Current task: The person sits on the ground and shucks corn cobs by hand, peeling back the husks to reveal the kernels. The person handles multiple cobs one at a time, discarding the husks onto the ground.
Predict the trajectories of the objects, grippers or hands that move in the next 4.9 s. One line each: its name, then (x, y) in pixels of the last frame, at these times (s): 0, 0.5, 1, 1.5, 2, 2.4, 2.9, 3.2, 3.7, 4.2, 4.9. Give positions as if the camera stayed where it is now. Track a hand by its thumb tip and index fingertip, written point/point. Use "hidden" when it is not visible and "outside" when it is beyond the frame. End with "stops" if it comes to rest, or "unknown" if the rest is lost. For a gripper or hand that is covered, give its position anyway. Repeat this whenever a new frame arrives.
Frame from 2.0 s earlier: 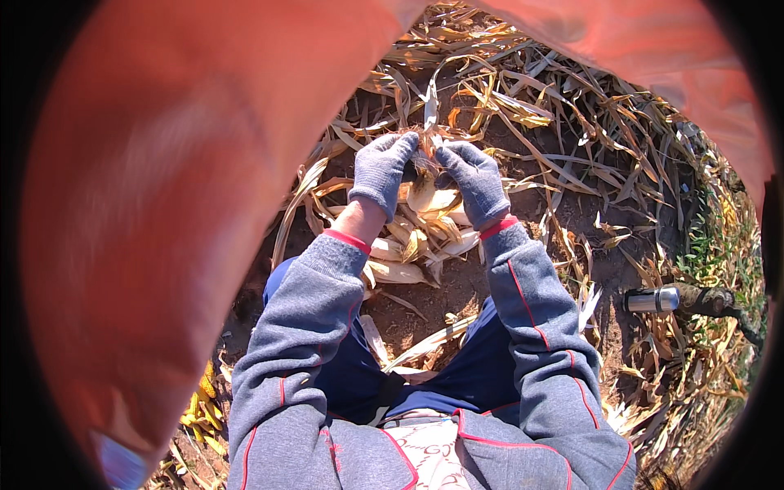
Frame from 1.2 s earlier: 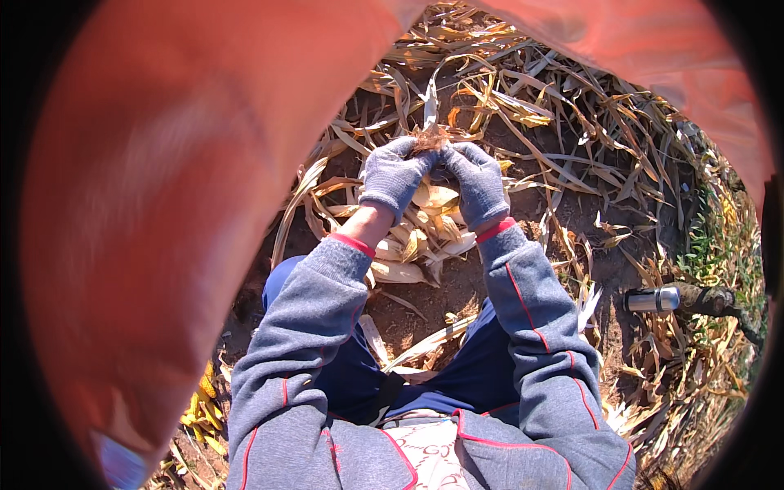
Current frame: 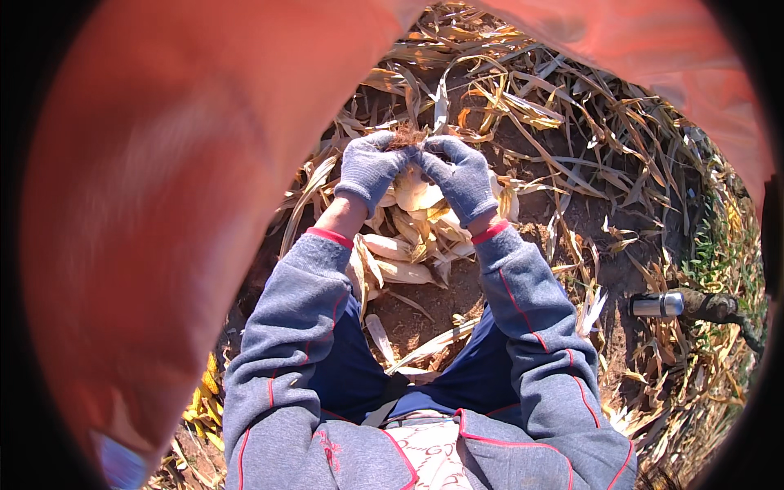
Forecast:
first corn cob: (414, 181) (397, 163) (407, 156) (418, 175) (421, 163) (428, 172) (434, 158) (427, 154) (435, 181) (430, 201) (437, 201)
left hand: (412, 149)/(409, 140) (388, 130)/(389, 125) (387, 124)/(386, 115) (415, 142)/(413, 135) (399, 128)/(397, 119) (419, 147)/(422, 137) (419, 142)/(405, 146) (402, 137)/(401, 137) (415, 145)/(418, 139) (428, 160)/(423, 152) (430, 153)/(427, 149)
right hand: (419, 156)/(420, 151) (506, 127)/(499, 122) (478, 144)/(476, 148) (440, 151)/(437, 153) (485, 186)/(492, 178) (426, 197)/(428, 154) (442, 179)/(460, 161) (430, 183)/(453, 161) (441, 160)/(444, 150) (435, 169)/(444, 165) (443, 166)/(450, 162)

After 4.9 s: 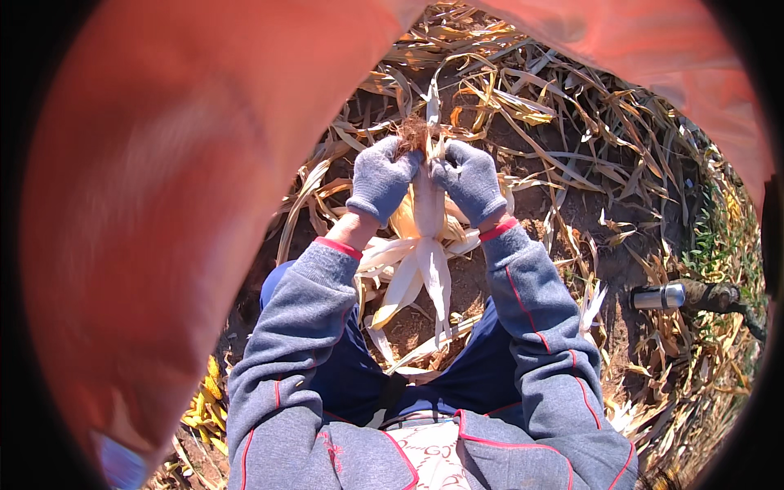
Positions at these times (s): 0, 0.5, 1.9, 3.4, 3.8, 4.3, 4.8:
first corn cob: (428, 200) (425, 206) (418, 173) (418, 154) (420, 148) (413, 138) (429, 153)
tuft of brown corn silk: hidden hidden hidden (366, 119) (367, 124) (360, 124) (342, 117)
left hand: (418, 152)/(416, 149) (419, 160)/(414, 151) (397, 128)/(395, 137) (381, 123)/(387, 124) (390, 130)/(394, 131) (379, 124)/(388, 121) (350, 118)/(359, 118)
right hand: (432, 165)/(439, 160) (428, 167)/(436, 164) (474, 135)/(485, 125) (420, 182)/(425, 136) (431, 170)/(433, 138) (424, 153)/(422, 136) (460, 135)/(447, 133)

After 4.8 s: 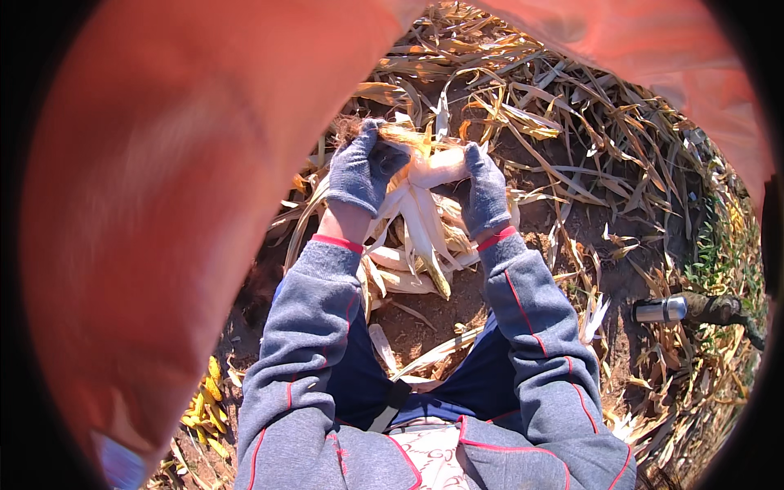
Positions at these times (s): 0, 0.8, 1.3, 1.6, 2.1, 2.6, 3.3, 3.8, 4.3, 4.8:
first corn cob: (439, 165) (492, 164) (478, 176) (464, 187) (452, 190) (453, 191) (449, 193) (436, 195) (441, 206) (418, 161)
tuft of brown corn silk: (355, 127) (294, 186) (245, 268) (244, 269) (241, 271) (236, 275) (240, 260) hidden hidden hidden
left hand: (364, 129)/(372, 129) (286, 175)/(285, 176) (241, 242)/(238, 246) (240, 220)/(226, 216) (247, 295)/(221, 281) (223, 263)/(210, 262) (274, 284)/(258, 265) (294, 234)/(285, 217) (435, 183)/(426, 173) (386, 142)/(385, 139)
right hand: (469, 148)/(457, 146) (508, 145)/(514, 145) (491, 155)/(496, 153) (476, 167)/(480, 161) (463, 170)/(468, 162) (464, 172)/(468, 161) (455, 181)/(460, 168) (445, 177)/(448, 170) (460, 174)/(454, 173) (441, 193)/(437, 197)

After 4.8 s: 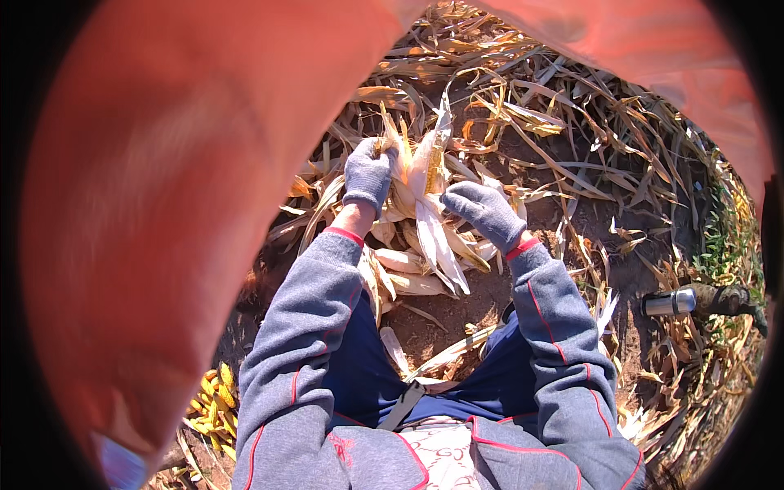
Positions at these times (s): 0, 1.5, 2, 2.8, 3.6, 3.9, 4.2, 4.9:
first corn cob: (424, 165) (430, 180) (457, 169) (462, 201) (448, 189) (361, 171) hidden hidden
bunch of pale corn husks: hidden (383, 143) (436, 131) (499, 145) (526, 153) (649, 283) (643, 438) hidden
left hand: (392, 148)/(390, 144) (426, 149)/(426, 150) (439, 163)/(425, 179) (464, 227)/(453, 189) (453, 215)/(445, 175) (370, 189)/(362, 179) (263, 234)/(259, 238) (174, 225)/(181, 217)
right hand: (448, 197)/(444, 201) (445, 187)/(446, 187) (458, 172)/(460, 179) (466, 168)/(469, 166) (513, 161)/(506, 165) (644, 283)/(638, 288) (638, 420)/(632, 419) (478, 216)/(483, 211)

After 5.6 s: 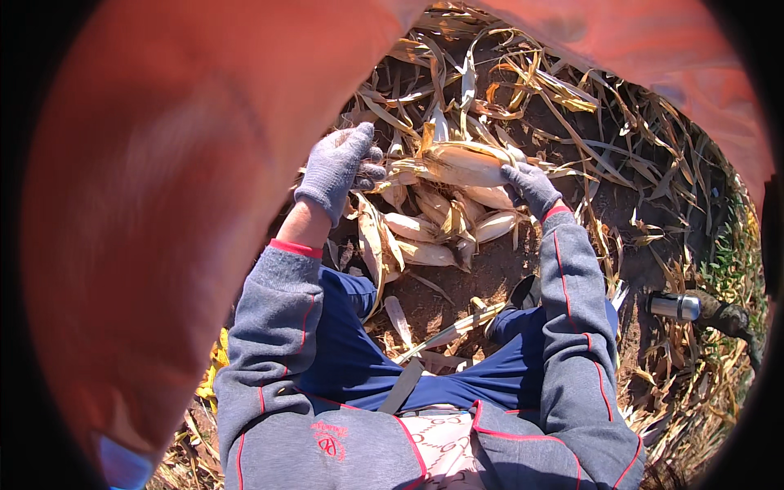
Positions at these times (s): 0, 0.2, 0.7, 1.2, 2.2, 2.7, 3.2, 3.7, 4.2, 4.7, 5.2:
second corn cob: (467, 164) (472, 129) (448, 145) (468, 196) (453, 178) (436, 162) (410, 172) (409, 174) (428, 178) (451, 197) (456, 173)
left hand: (363, 126)/(370, 137) (395, 117)/(401, 142) (410, 105)/(414, 105) (460, 137)/(458, 136) (445, 127)/(438, 124) (426, 121)/(424, 110) (403, 135)/(398, 128) (407, 138)/(401, 131) (426, 147)/(422, 139) (469, 153)/(460, 146) (470, 150)/(462, 148)
right hand: (503, 167)/(500, 176) (534, 146)/(522, 150) (525, 168)/(531, 139) (475, 146)/(472, 136) (503, 144)/(507, 142) (534, 160)/(545, 146) outside outside/(462, 479) (497, 192)/(507, 149) (470, 169)/(469, 156) (499, 150)/(497, 150)

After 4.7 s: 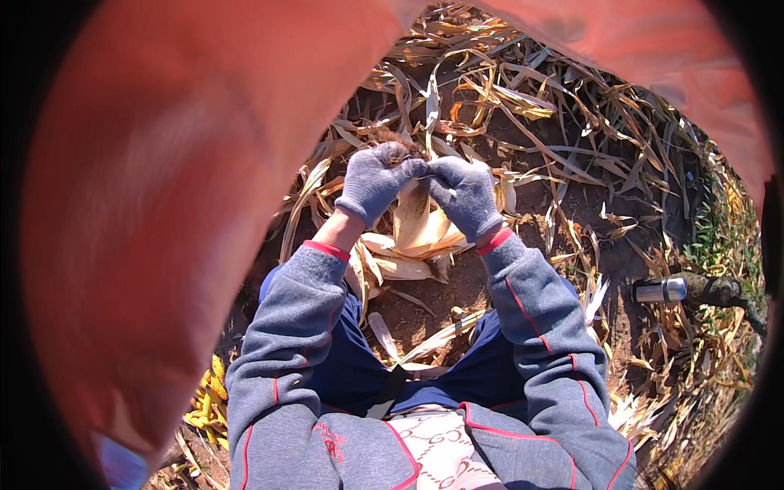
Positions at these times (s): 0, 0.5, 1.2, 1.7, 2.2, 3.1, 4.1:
second corn cob: (412, 208) (416, 187) (395, 158) (387, 137) (415, 188) (407, 174) (415, 157)
left hand: (423, 167)/(416, 162) (422, 164)/(417, 163) (350, 130)/(350, 121) (304, 119)/(307, 110) (395, 159)/(396, 149) (380, 137)/(386, 134) (397, 137)/(403, 135)
right hand: (426, 181)/(424, 170) (455, 163)/(454, 163) (514, 177)/(523, 177) (559, 156)/(556, 160) (413, 207)/(411, 157) (409, 216)/(412, 171) (426, 156)/(424, 151)

